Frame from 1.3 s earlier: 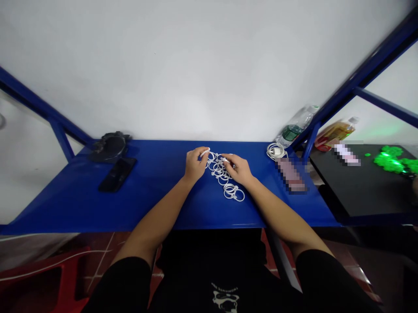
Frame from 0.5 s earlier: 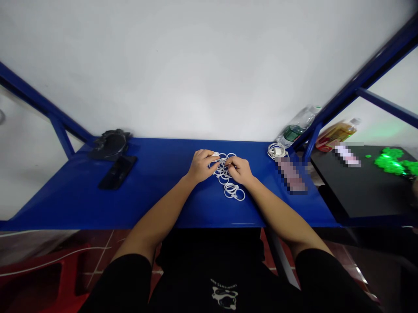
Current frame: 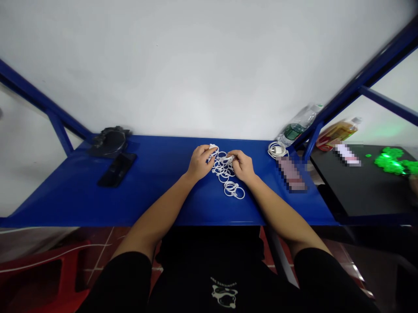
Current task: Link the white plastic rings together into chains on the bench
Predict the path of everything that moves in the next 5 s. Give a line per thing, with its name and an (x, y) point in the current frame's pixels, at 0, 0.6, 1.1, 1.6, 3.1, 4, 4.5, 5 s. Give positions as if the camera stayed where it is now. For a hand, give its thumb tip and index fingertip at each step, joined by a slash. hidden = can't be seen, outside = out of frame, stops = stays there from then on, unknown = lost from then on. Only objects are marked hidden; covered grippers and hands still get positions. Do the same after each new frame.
bunch of white plastic rings: (224, 170) (224, 172) (224, 173) (224, 175) (224, 176) (223, 171) (222, 167) (220, 160)
left hand: (212, 156)/(217, 149) (219, 159)/(220, 156) (218, 160)/(220, 159) (220, 163)/(220, 163) (220, 163)/(224, 163) (215, 158)/(218, 154) (222, 175)/(220, 155) (220, 172)/(217, 154)
right hand: (235, 160)/(227, 156) (227, 161)/(221, 157) (224, 162)/(222, 158) (226, 165)/(220, 163) (226, 163)/(218, 159) (225, 186)/(222, 156) (226, 188)/(221, 155) (221, 166)/(222, 150)

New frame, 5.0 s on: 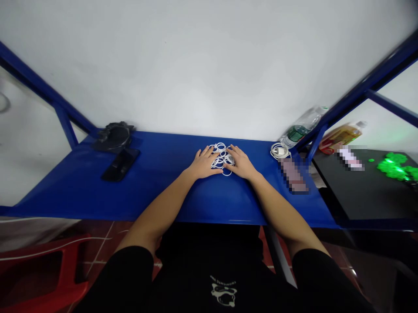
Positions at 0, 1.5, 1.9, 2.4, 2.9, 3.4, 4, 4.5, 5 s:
bunch of white plastic rings: (222, 159) (220, 151) (222, 149) (221, 148) stops
left hand: (222, 171)/(220, 153) (201, 148)/(195, 153) (208, 156)/(204, 158) (209, 157)/(209, 155) (210, 154)/(209, 153) (216, 156)/(216, 155) (216, 156)/(216, 155) (219, 157)/(220, 153) (219, 157)/(220, 157)
right hand: (223, 165)/(225, 149) (232, 154)/(235, 145) (226, 165)/(224, 160) (229, 159)/(226, 154) (232, 157)/(231, 155) (231, 155)/(230, 155) (232, 153)/(230, 154) (229, 159)/(223, 154) (226, 159)/(224, 154)

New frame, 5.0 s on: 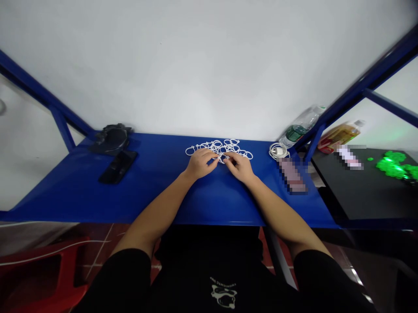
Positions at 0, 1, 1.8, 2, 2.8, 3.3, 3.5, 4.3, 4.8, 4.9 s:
white plastic ring: (221, 159) (218, 163) (215, 178) (214, 181) stops
white plastic ring: hidden hidden hidden hidden (237, 153) (220, 158) stops
left hand: (218, 157)/(218, 158) (222, 161)/(221, 161) (225, 173)/(224, 172) (225, 176)/(227, 172) (223, 168)/(224, 167) (220, 160)/(221, 160) (221, 160)/(220, 161) stops
right hand: (224, 159)/(222, 154) (224, 161)/(221, 162) (237, 156)/(230, 151) (237, 155)/(234, 151) (237, 151)/(235, 151) (222, 160)/(221, 159) stops

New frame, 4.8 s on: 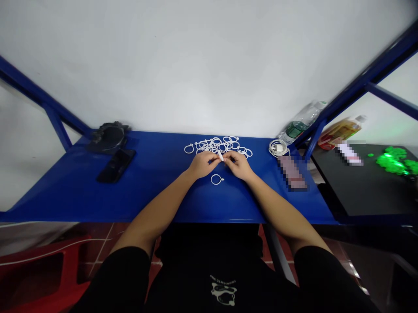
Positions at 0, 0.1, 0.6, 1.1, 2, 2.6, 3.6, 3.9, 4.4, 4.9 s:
white plastic ring: (220, 156) (220, 156) (217, 171) (207, 190) stops
white plastic ring: hidden hidden hidden hidden (223, 155) (221, 157) (222, 158) (218, 164) (214, 178) (212, 182)
left hand: (219, 158)/(218, 162) (220, 159)/(219, 162) (213, 154)/(213, 155) (215, 160)/(216, 159) (218, 152)/(221, 155) (221, 159)/(221, 155) (222, 158)/(221, 160) (218, 162)/(219, 162) (224, 172)/(226, 168) (223, 166)/(224, 166)
right hand: (223, 159)/(221, 159) (223, 159)/(221, 160) (224, 167)/(220, 168) (225, 163)/(220, 159) (225, 159)/(223, 160) (224, 160)/(222, 155) (224, 159)/(221, 159) (239, 148)/(238, 144) (238, 150)/(240, 145) (244, 146)/(242, 142)

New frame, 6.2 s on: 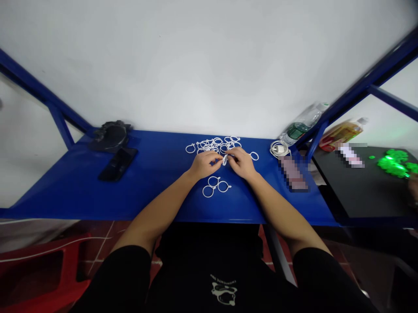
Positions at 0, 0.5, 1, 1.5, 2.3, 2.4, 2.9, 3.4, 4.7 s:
white plastic ring: (225, 160) (224, 162) (224, 163) (225, 162) (221, 161) (222, 162) (222, 163) (217, 167) (221, 178)
white plastic ring: hidden hidden hidden hidden hidden hidden hidden (235, 152) (224, 159)
right hand: (228, 157)/(224, 154) (226, 159)/(224, 161) (225, 159)/(223, 162) (226, 157)/(222, 159) (224, 159)/(220, 159) (225, 158)/(221, 159) (226, 159)/(223, 161) (237, 150)/(235, 148) (225, 159)/(222, 158)

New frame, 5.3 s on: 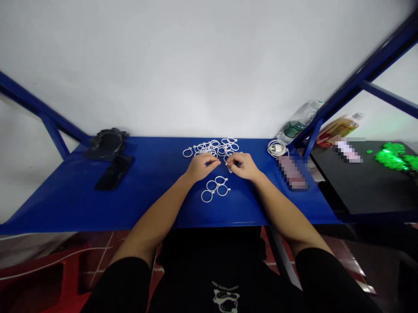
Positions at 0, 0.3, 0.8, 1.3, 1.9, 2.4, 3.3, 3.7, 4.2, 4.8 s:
white plastic ring: (229, 165) (233, 178) stops
white plastic ring: hidden hidden hidden (228, 161) (221, 164) (221, 164) (218, 175) stops
white plastic ring: hidden hidden hidden hidden hidden hidden hidden (234, 151) (222, 161) (220, 159)
left hand: (220, 162)/(219, 163) (210, 156)/(209, 157) (211, 160)/(210, 159) (217, 158)/(219, 155) (219, 161)/(220, 161) (220, 161)/(220, 163) (222, 166)/(224, 169) (219, 165)/(221, 165) (218, 160)/(220, 161) (217, 160)/(217, 164)
right hand: (226, 165)/(227, 167) (237, 153)/(236, 155) (241, 156)/(240, 152) (228, 157)/(226, 153) (223, 163)/(220, 161) (223, 162)/(222, 164) (236, 155)/(233, 151) (235, 152)/(234, 153) (222, 160)/(220, 160) (223, 161)/(220, 161)

